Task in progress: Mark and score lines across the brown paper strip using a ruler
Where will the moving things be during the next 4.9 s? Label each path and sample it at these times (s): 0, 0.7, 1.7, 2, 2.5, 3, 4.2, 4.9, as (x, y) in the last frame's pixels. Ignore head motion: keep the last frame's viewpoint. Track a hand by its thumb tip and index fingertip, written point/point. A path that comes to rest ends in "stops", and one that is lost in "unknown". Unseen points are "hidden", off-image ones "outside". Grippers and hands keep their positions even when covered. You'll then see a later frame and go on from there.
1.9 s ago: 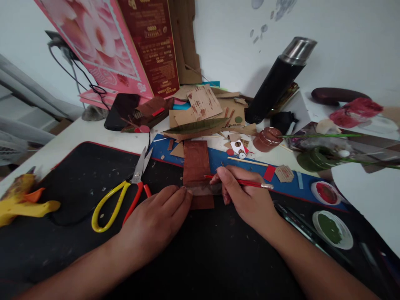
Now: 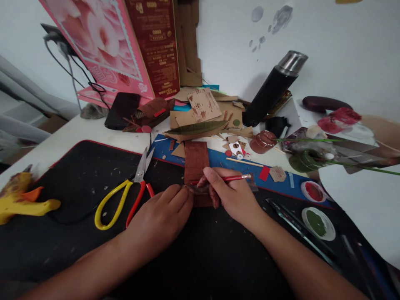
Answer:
clear plastic ruler: (204, 190) (203, 190) (204, 190) (209, 189) (213, 189) (214, 189) (202, 258) (216, 239)
red pencil: (224, 178) (223, 177) (225, 177) (233, 175) (239, 176) (240, 176) (257, 177) (252, 177)
left hand: (181, 204)/(189, 200) (181, 204)/(192, 198) (182, 204)/(192, 197) (182, 204)/(194, 194) (186, 206)/(193, 192) (185, 204)/(194, 192) (145, 226)/(165, 218) (159, 226)/(177, 218)
right hand: (204, 167)/(198, 187) (202, 165)/(199, 186) (203, 164)/(201, 186) (212, 163)/(210, 184) (221, 164)/(219, 184) (221, 164)/(218, 185) (237, 159)/(226, 177) (232, 161)/(222, 179)

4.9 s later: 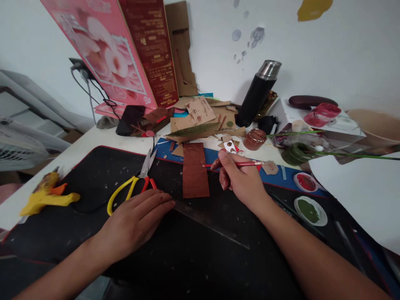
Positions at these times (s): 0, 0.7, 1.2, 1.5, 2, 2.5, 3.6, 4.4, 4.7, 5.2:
clear plastic ruler: (209, 223) (212, 240) (209, 243) (205, 232) (194, 229) (197, 226) (196, 226) (202, 228) stops
red pencil: (236, 164) (234, 165) (231, 165) (233, 163) (231, 165) (231, 165) (230, 166) stops
left hand: (159, 211)/(175, 204) (168, 210)/(178, 207) (161, 215)/(181, 207) (185, 195)/(194, 190) (187, 190)/(197, 187) (186, 188)/(196, 182) (186, 187)/(197, 182) (188, 186)/(200, 181) (188, 186)/(199, 182) (189, 188)/(197, 184)

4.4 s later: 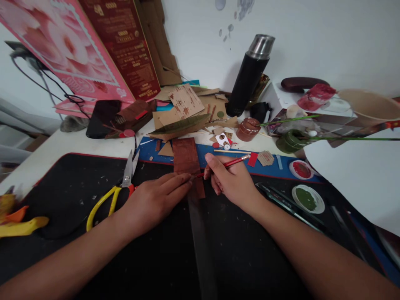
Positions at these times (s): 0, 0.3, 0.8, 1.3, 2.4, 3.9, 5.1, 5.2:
clear plastic ruler: (200, 238) (199, 238) (199, 239) (200, 239) (199, 240) (186, 243) (175, 236) (174, 236)
left hand: (180, 191)/(193, 183) (180, 192)/(192, 185) (181, 194)/(190, 187) (182, 194)/(191, 187) (180, 194)/(193, 185) (164, 197)/(177, 195) (167, 186)/(177, 187) (167, 187)/(176, 187)

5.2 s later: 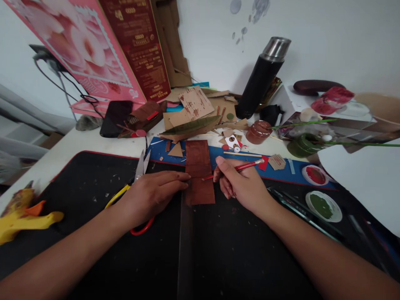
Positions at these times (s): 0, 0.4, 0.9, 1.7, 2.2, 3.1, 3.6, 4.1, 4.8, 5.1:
red pencil: (235, 169) (234, 169) (233, 170) (232, 171) (232, 171) (232, 171) (229, 177) (226, 179) stops
right hand: (215, 156)/(216, 179) (214, 158)/(214, 181) (214, 158)/(213, 181) (211, 160)/(212, 183) (212, 160)/(212, 183) (212, 161)/(212, 183) (208, 166)/(206, 188) (205, 169)/(203, 189) (205, 170)/(203, 191) (204, 172)/(204, 195)

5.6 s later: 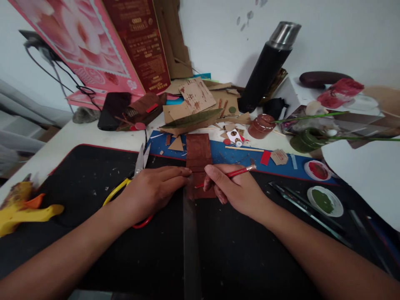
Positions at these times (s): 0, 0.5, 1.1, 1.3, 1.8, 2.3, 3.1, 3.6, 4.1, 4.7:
clear plastic ruler: (191, 233) (191, 234) (191, 237) (191, 239) (171, 238) (176, 181) (176, 148) (178, 132) (174, 143) (171, 143)
red pencil: (228, 176) (229, 174) (228, 176) (231, 174) (244, 164) (248, 159) (255, 154) (254, 153) (252, 151) (250, 153)
left hand: (181, 183)/(190, 183) (180, 183)/(191, 182) (179, 182)/(190, 183) (179, 183)/(191, 183) (174, 175)/(181, 176) (167, 163)/(169, 159) (158, 149)/(159, 141) (148, 140)/(148, 133) (144, 140)/(146, 136) (138, 136)/(141, 137)
right hand: (206, 165)/(206, 189) (206, 163)/(206, 187) (206, 166)/(206, 189) (209, 163)/(207, 186) (226, 147)/(218, 171) (232, 141)/(223, 164) (241, 135)/(228, 158) (242, 133)/(230, 156) (239, 133)/(229, 156) (236, 135)/(226, 157)

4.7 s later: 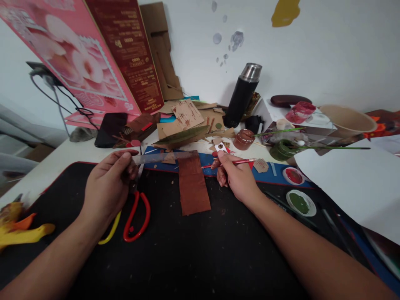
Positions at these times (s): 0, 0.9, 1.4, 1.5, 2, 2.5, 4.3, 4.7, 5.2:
clear plastic ruler: (164, 157) (147, 155) (142, 156) (142, 155) (143, 155) (146, 154) (132, 151) (142, 154) (143, 154)
red pencil: (231, 163) (228, 167) (228, 167) (228, 167) (228, 166) (229, 167) (208, 168) stops
left hand: (134, 153)/(137, 154) (117, 153)/(112, 152) (103, 141)/(109, 140) (97, 137)/(106, 134) (100, 138)/(108, 134) (123, 150)/(118, 146) (119, 152)/(124, 148) (132, 157)/(137, 153) (132, 158)/(138, 153)
right hand: (218, 149)/(213, 167) (216, 152)/(211, 171) (215, 154)/(210, 172) (215, 153)/(210, 172) (213, 154)/(210, 172) (214, 154)/(210, 172) (227, 165)/(220, 161) (259, 195)/(259, 189) (270, 206)/(270, 195)

